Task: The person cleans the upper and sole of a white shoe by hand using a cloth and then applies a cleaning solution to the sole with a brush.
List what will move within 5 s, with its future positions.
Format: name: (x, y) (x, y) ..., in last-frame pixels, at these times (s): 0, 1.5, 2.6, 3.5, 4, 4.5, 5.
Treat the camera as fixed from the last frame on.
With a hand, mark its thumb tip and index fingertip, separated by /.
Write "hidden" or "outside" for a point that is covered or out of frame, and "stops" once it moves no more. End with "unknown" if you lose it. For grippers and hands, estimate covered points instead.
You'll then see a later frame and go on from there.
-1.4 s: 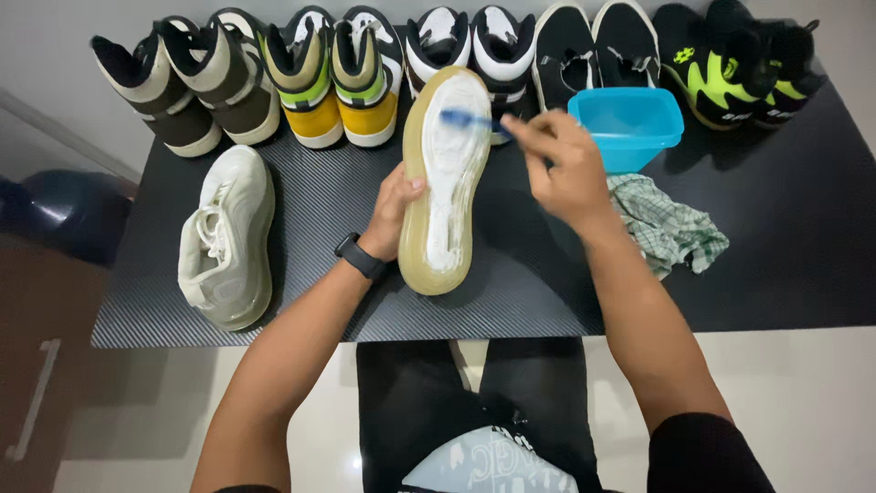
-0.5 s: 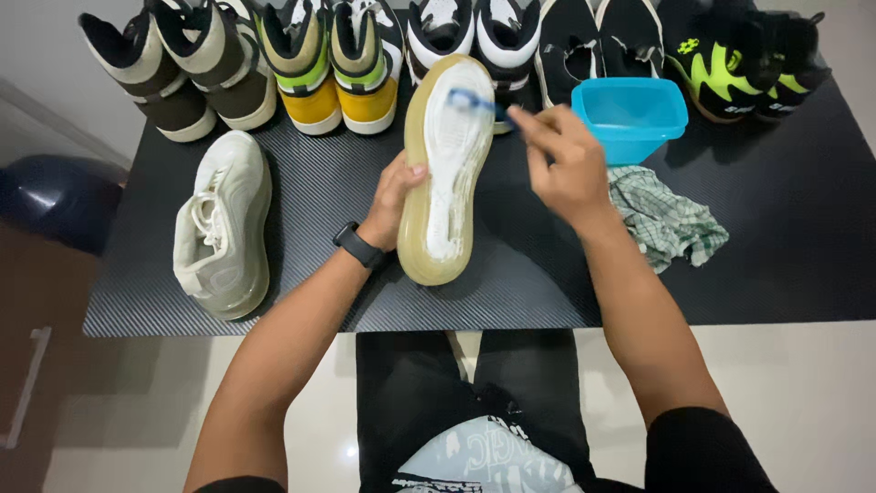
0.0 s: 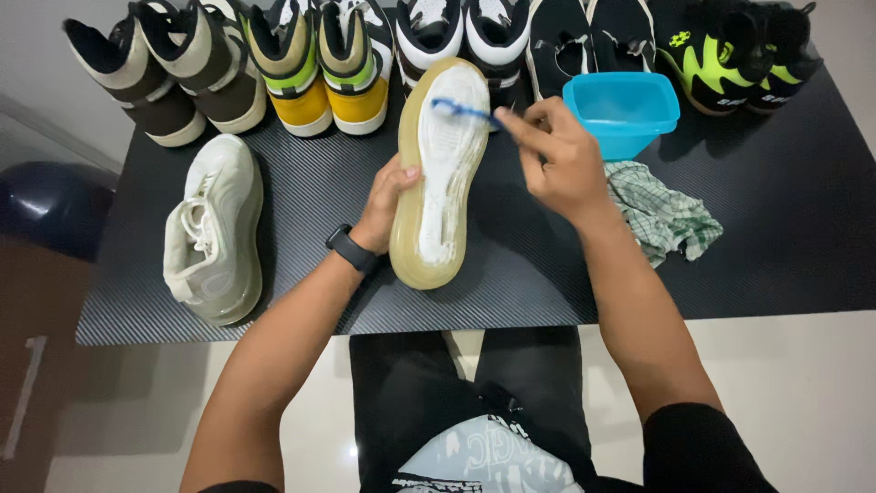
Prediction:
white sneaker with tan-rimmed sole: (438, 173) (410, 151) (426, 156) (428, 159) (427, 158) (437, 164) (437, 164)
blue toothbrush: (490, 118) (462, 204) (507, 100) (493, 119) (478, 127) (489, 111) (483, 126)
left hand: (418, 167)/(431, 158) (387, 148)/(398, 131) (404, 164)/(415, 144) (414, 163)/(420, 151) (410, 159)/(420, 145) (425, 170)/(426, 151) (429, 170)/(430, 153)
right hand: (529, 130)/(497, 113) (496, 200)/(471, 203) (540, 125)/(520, 99) (530, 126)/(501, 113) (501, 145)/(487, 130) (518, 136)/(502, 112) (512, 144)/(490, 126)

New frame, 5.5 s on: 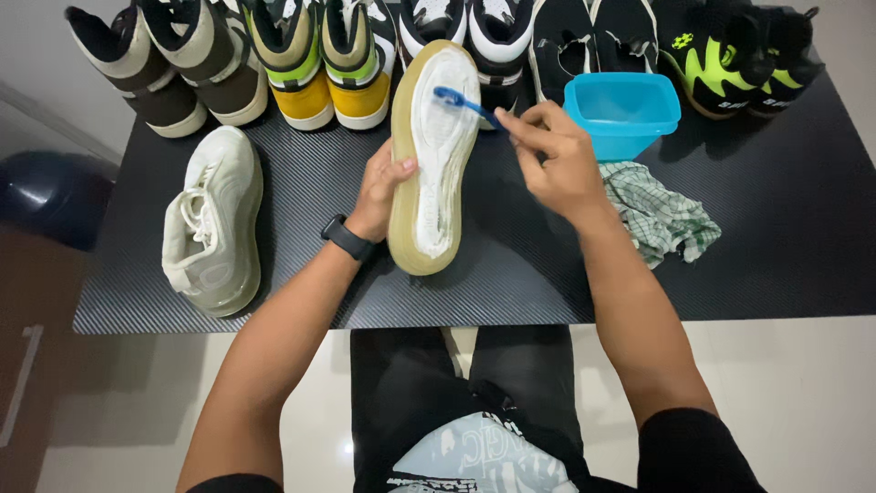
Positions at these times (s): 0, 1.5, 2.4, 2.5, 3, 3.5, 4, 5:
blue toothbrush: (487, 114) (506, 91) (486, 145) (500, 127) (509, 88) (476, 144) (478, 236) (478, 124)
left hand: (416, 156)/(424, 143) (428, 164)/(432, 149) (423, 159)/(426, 146) (414, 157)/(421, 148) (426, 172)/(438, 143) (415, 144)/(434, 141) (410, 145)/(422, 140) (423, 158)/(423, 153)
right hand: (522, 136)/(497, 112) (534, 121)/(515, 97) (521, 146)/(496, 136) (538, 139)/(512, 126) (534, 118)/(520, 91) (516, 152)/(486, 138) (516, 242)/(488, 231) (516, 143)/(488, 120)

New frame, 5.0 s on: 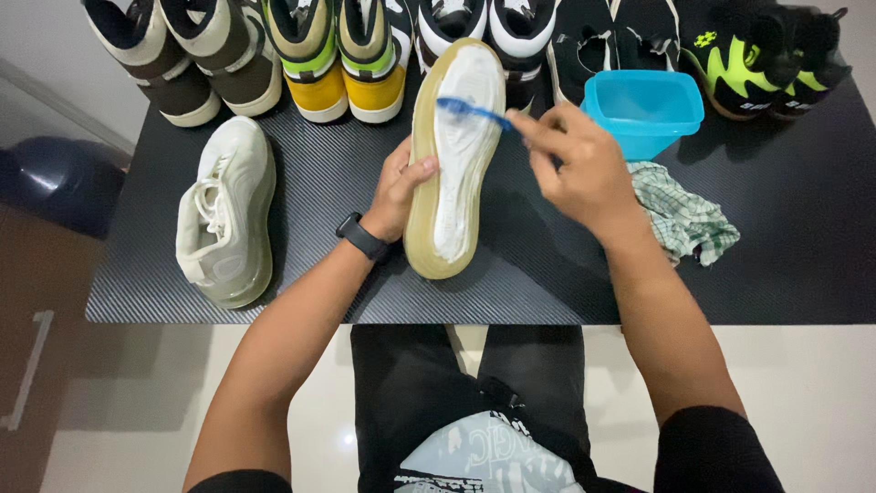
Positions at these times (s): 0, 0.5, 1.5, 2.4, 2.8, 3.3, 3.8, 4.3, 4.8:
blue toothbrush: (497, 119) (501, 131) (489, 207) (492, 181) (497, 181) (492, 175) (512, 143) (515, 113) (508, 126)
left hand: (441, 153)/(440, 147) (426, 143)/(439, 135) (434, 142)/(445, 135) (437, 144)/(444, 140) (429, 141)/(441, 139) (439, 142)/(453, 131) (438, 147)/(447, 137) (444, 149)/(449, 142) (449, 160)/(448, 154)
right hand: (535, 140)/(508, 115) (534, 156)/(512, 137) (529, 188)/(493, 195) (534, 166)/(500, 169) (540, 167)/(505, 170) (537, 157)/(500, 165) (559, 145)/(519, 138) (549, 139)/(527, 117) (542, 148)/(514, 124)

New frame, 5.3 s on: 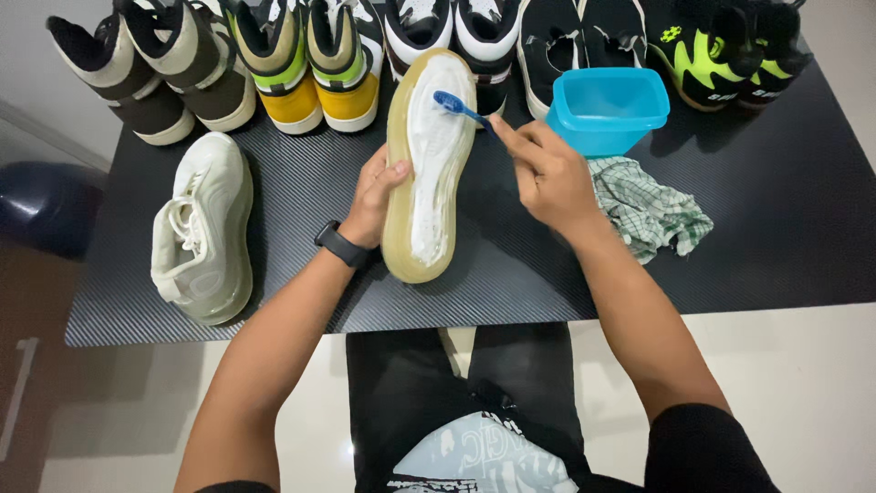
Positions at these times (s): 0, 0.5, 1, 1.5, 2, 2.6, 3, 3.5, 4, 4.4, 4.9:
blue toothbrush: (485, 120) (492, 128) (503, 111) (498, 118) (502, 114) (504, 102) (464, 165) (479, 240) (511, 152) (491, 87) (497, 155)
left hand: (411, 156)/(421, 151) (402, 160)/(419, 154) (423, 174)/(425, 165) (428, 173)/(428, 166) (416, 162)/(424, 156) (431, 166)/(432, 157) (392, 153)/(420, 153) (408, 152)/(419, 151) (411, 158)/(419, 155) (417, 180)/(426, 151) (419, 166)/(421, 159)
right hand: (524, 149)/(491, 122) (523, 155)/(500, 133) (526, 142)/(509, 114) (523, 148)/(502, 118) (529, 146)/(509, 119) (536, 137)/(513, 109) (508, 179)/(471, 160) (516, 248)/(486, 233) (553, 180)/(519, 150) (532, 123)/(502, 84) (543, 169)/(506, 151)

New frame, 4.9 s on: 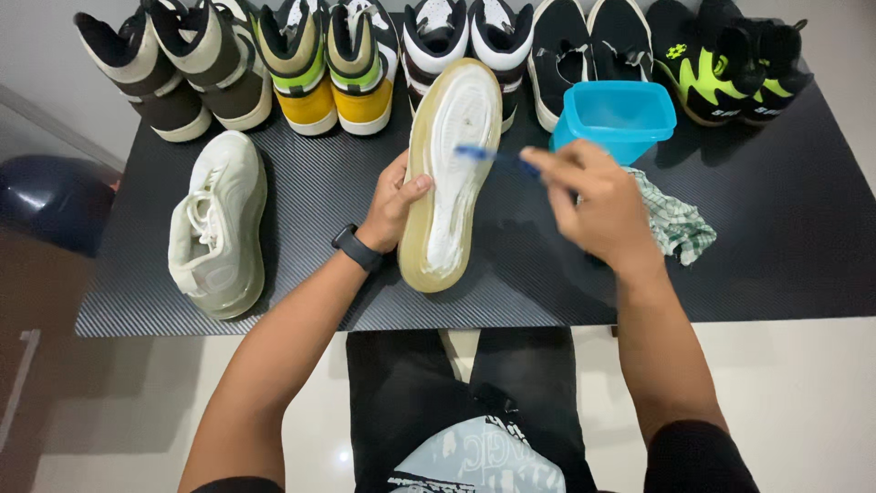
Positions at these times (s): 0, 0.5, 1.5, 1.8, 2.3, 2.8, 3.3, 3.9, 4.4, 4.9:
blue toothbrush: (512, 162) (533, 127) (490, 162) (472, 190) (477, 217) (482, 186) (483, 192) (499, 120) (502, 130) (509, 123)
left hand: (439, 169)/(440, 162) (437, 169)/(443, 164) (425, 162)/(439, 154) (415, 155)/(432, 147) (414, 155)/(431, 145) (419, 155)/(435, 147) (425, 153)/(439, 150) (436, 168)/(439, 160) (426, 165)/(435, 163) (418, 160)/(433, 156)
right hand: (556, 176)/(522, 158) (572, 133)/(542, 118) (515, 176)/(496, 160) (499, 194)/(480, 187) (511, 211)/(486, 215) (519, 176)/(486, 179) (521, 180)/(491, 183) (537, 134)/(505, 116) (532, 136)/(506, 125) (540, 136)/(513, 120)

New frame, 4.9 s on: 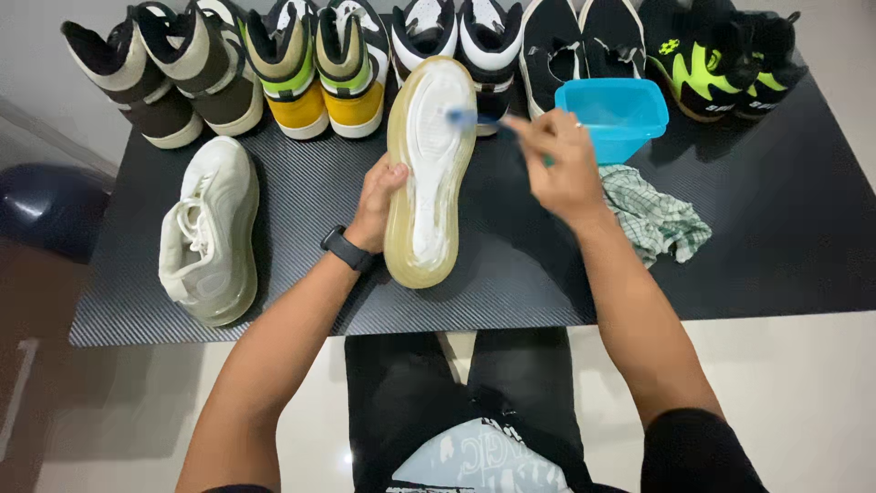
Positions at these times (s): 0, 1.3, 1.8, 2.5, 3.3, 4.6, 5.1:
blue toothbrush: (498, 123) (485, 135) (494, 124) (487, 122) (457, 174) (463, 181) (450, 241)
left hand: (406, 163)/(422, 158) (412, 164)/(427, 160) (411, 161)/(426, 156) (433, 177)/(432, 170) (367, 139)/(438, 148) (382, 133)/(430, 151) (377, 130)/(426, 151)
right hand: (529, 136)/(502, 121) (515, 149)/(490, 129) (530, 144)/(504, 122) (522, 144)/(493, 121) (491, 171)/(463, 170) (495, 201)/(470, 184) (480, 245)/(455, 237)

